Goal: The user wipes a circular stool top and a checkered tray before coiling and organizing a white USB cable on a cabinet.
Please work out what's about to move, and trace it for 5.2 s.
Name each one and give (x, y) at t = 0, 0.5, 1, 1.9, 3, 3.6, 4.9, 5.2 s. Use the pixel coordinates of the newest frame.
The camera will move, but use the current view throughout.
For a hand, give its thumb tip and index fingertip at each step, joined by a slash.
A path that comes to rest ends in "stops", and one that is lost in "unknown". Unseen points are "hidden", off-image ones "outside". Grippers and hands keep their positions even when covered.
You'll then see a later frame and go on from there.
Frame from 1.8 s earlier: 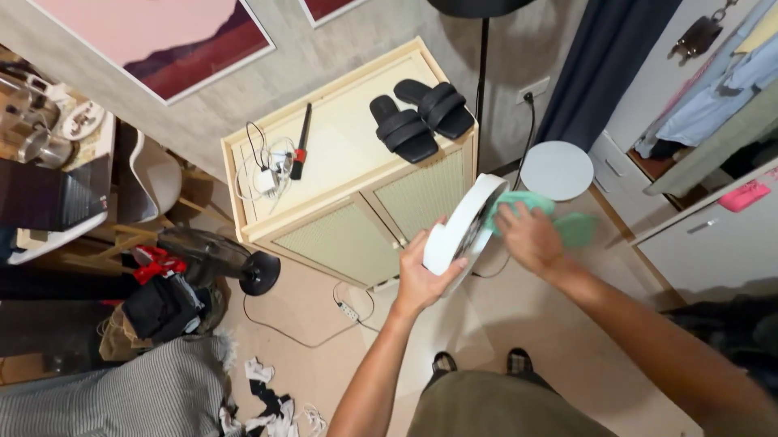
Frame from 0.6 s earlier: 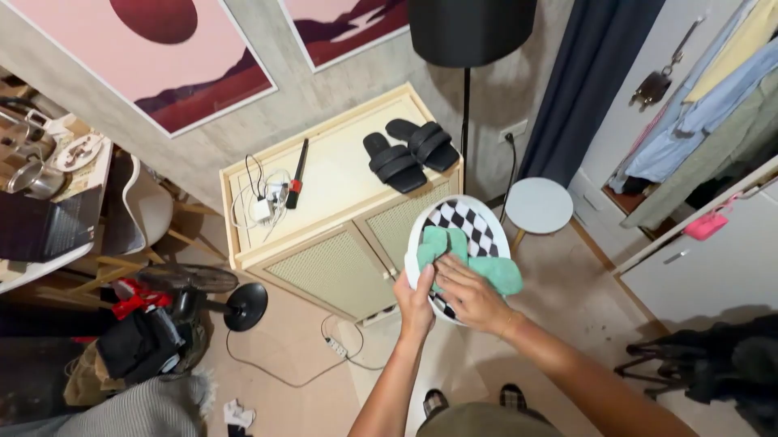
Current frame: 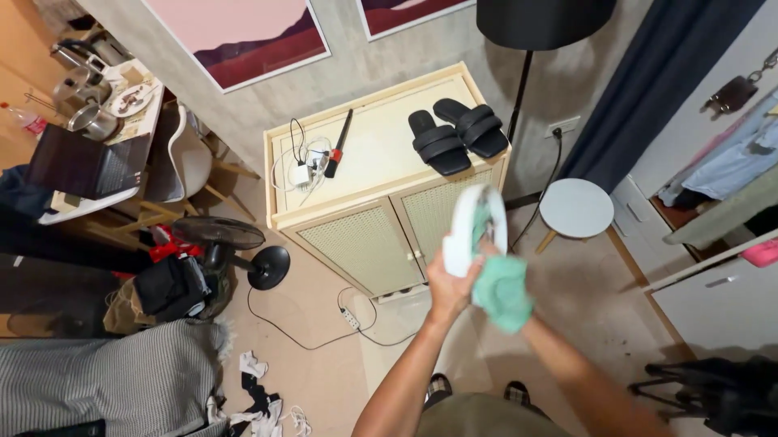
round checkered tray: (477, 231) (478, 255) (445, 240) (433, 229) (381, 197) (394, 144) (378, 146) (378, 146)
green cloth: (501, 285) (490, 226) (523, 261) (449, 267) (460, 240) (507, 139) (476, 137) (464, 127)
larger white charger: (299, 176) (299, 176) (299, 176) (299, 176) (299, 176) (299, 176) (299, 176) (288, 164)
left hand: (472, 261)/(457, 244) (446, 255)/(446, 243) (395, 252)/(406, 233) (400, 255)/(401, 238) (343, 219)/(346, 207) (357, 171)/(365, 152) (291, 158)/(293, 155) (324, 180)/(299, 167)
right hand: (492, 267)/(482, 246) (480, 255)/(458, 237) (555, 237)/(542, 215) (433, 277)/(415, 263) (467, 238)/(450, 231) (510, 94)/(496, 89) (473, 89)/(485, 73) (435, 119)/(438, 104)

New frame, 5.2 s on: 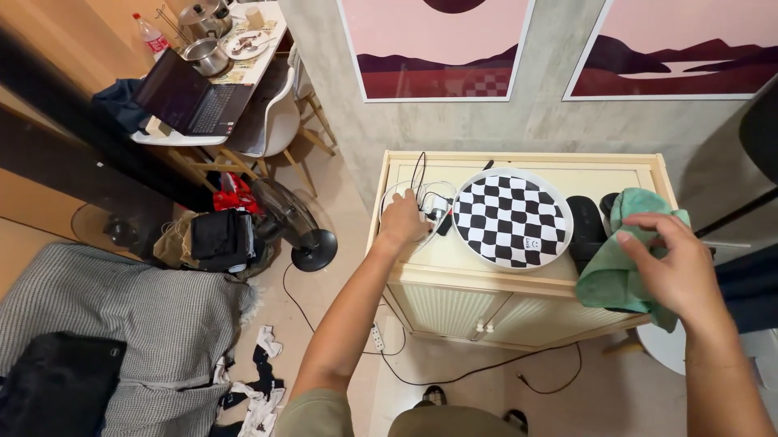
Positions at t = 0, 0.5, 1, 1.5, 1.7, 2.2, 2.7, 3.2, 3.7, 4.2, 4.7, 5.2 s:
larger white charger: (417, 207) (404, 183) (493, 274) (509, 291) (466, 237) (465, 191) (519, 235) (442, 212) (440, 201) (449, 198) (436, 188) (500, 181)
black USB cable: (418, 172) (377, 137) (503, 266) (525, 282) (539, 268) (558, 160) (561, 221) (654, 228) (522, 253) (536, 261) (538, 254) (554, 257)
black and red brush: (446, 222) (446, 222) (446, 222) (446, 222) (446, 222) (446, 222) (446, 222) (447, 211) (447, 201) (450, 190) (454, 176) (453, 179)
left hand: (432, 227)/(410, 200) (403, 175)/(408, 180) (485, 275)/(485, 254) (524, 305)/(510, 278) (496, 255)/(476, 232) (493, 199)/(476, 183) (523, 249)/(520, 214) (447, 219)/(440, 200) (443, 213)/(433, 196) (449, 205)/(444, 188) (443, 197)/(429, 178) (497, 191)/(503, 173)
right hand: (623, 238)/(632, 219) (612, 257)/(611, 239) (524, 292)/(524, 267) (534, 293)/(530, 298) (572, 268)/(564, 273) (573, 203)/(563, 208) (524, 225)/(525, 229) (588, 229)/(590, 234) (498, 270)/(509, 267) (507, 274)/(518, 273) (505, 267)/(513, 266) (529, 260)/(528, 267)

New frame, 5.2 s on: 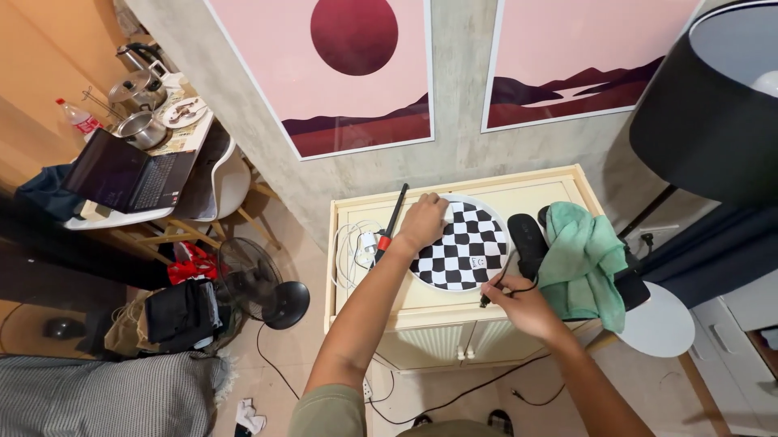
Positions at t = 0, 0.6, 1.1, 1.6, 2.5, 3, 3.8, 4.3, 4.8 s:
larger white charger: (446, 214) (441, 218) (441, 218) (441, 218) (441, 218) (459, 221) (458, 227) (457, 240) (450, 232)
black USB cable: (508, 279) (464, 256) (437, 300) (459, 313) (394, 249) (432, 230) (437, 231) (438, 229) (438, 212)
left hand: (445, 224)/(447, 207) (434, 279)/(445, 288) (417, 275)/(429, 278) (476, 317)/(474, 302) (405, 246)/(412, 252) (457, 253)/(435, 233) (437, 263)/(429, 235) (431, 236)/(434, 226) (431, 233)/(437, 229)
right hand: (485, 288)/(486, 294) (492, 310)/(482, 308) (455, 355)/(451, 360) (468, 305)/(465, 295) (459, 245)/(460, 235) (467, 231)/(467, 212) (466, 239)/(461, 216) (468, 247)/(453, 231) (463, 240)/(448, 224)

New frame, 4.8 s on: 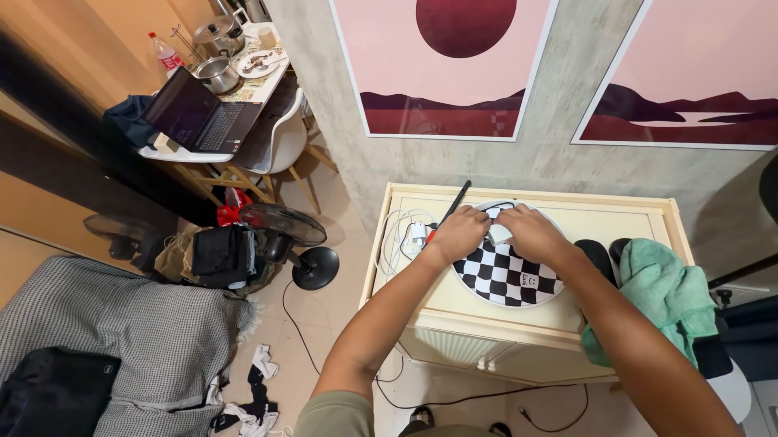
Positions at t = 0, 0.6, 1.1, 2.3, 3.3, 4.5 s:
larger white charger: (500, 233) (503, 229) (510, 241) (547, 243) (547, 243) hidden
black USB cable: (490, 209) (485, 211) (487, 209) (492, 243) (483, 262) (510, 218)
left hand: (478, 230)/(484, 227) (476, 228)/(482, 221) (475, 231)/(480, 224) (492, 243)/(498, 240) (471, 232)/(479, 240) (497, 222)/(498, 212)
right hand: (510, 244)/(498, 223) (513, 242)/(502, 205) (518, 256)/(517, 232) (491, 271)/(497, 285) (504, 286)/(492, 272) (505, 224)/(502, 213)

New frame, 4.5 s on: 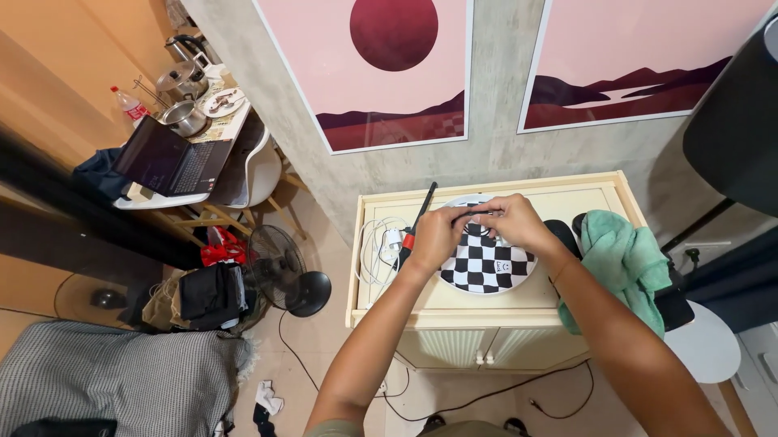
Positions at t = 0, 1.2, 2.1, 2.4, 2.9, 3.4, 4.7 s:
larger white charger: hidden (478, 207) (461, 216) stops
black USB cable: (479, 215) (463, 214) hidden hidden hidden hidden hidden
smaller white charger: (393, 238) (393, 238) (393, 238) (396, 239) (407, 215) (397, 162) (408, 179)
white USB cable: (376, 250) (376, 250) (376, 250) (376, 250) (387, 249) (376, 209) (362, 240)
short thin black cable: (383, 251) (383, 251) (383, 251) (383, 251) (389, 240) (377, 169) (384, 219)
left hand: (467, 220)/(466, 211) (463, 224)/(461, 215) (343, 258)/(346, 241) (365, 264)/(367, 257) (377, 239)/(383, 228) (378, 207)/(382, 203) (402, 176)/(402, 147)
right hand: (475, 221)/(472, 212) (476, 223)/(481, 201) (435, 233)/(421, 223) (408, 247)/(396, 232) (414, 225)/(413, 208) (406, 159)/(401, 146) (407, 188)/(415, 158)

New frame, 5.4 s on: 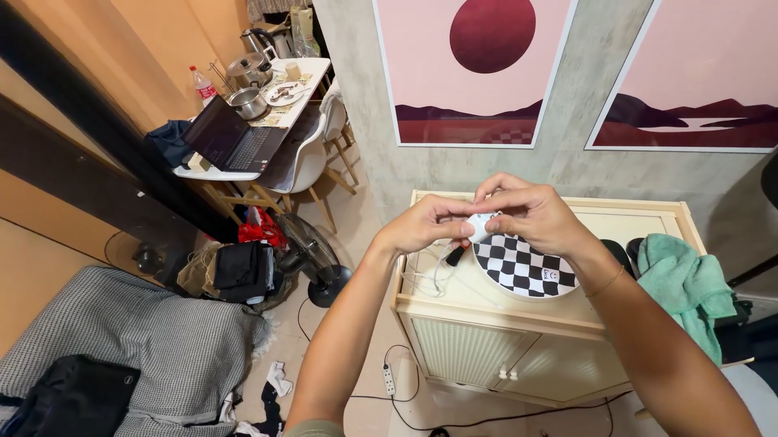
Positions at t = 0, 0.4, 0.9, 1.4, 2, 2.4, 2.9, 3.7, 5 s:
smaller white charger: (480, 226) (484, 232) (498, 216) (509, 216) (535, 201) (549, 218) (548, 225) (544, 233) hidden
white USB cable: (438, 261) (438, 266) (438, 264) (441, 270) (433, 277) (424, 264) (424, 262) (428, 253) (422, 234)
left hand: (471, 228)/(488, 212) (476, 236)/(495, 217) (488, 214)/(496, 215) (489, 224)/(493, 220) (478, 225)/(475, 228) (448, 219)/(450, 219) (441, 207)/(447, 207) (437, 191)/(443, 195) (418, 286)/(440, 286)
right hand: (487, 225)/(475, 208) (492, 224)/(482, 214) (499, 228)/(492, 203) (500, 233)/(496, 211) (529, 221)/(528, 199) (544, 231)/(542, 212) (543, 229)/(539, 215) (534, 243)/(542, 228) (444, 225)/(441, 228)

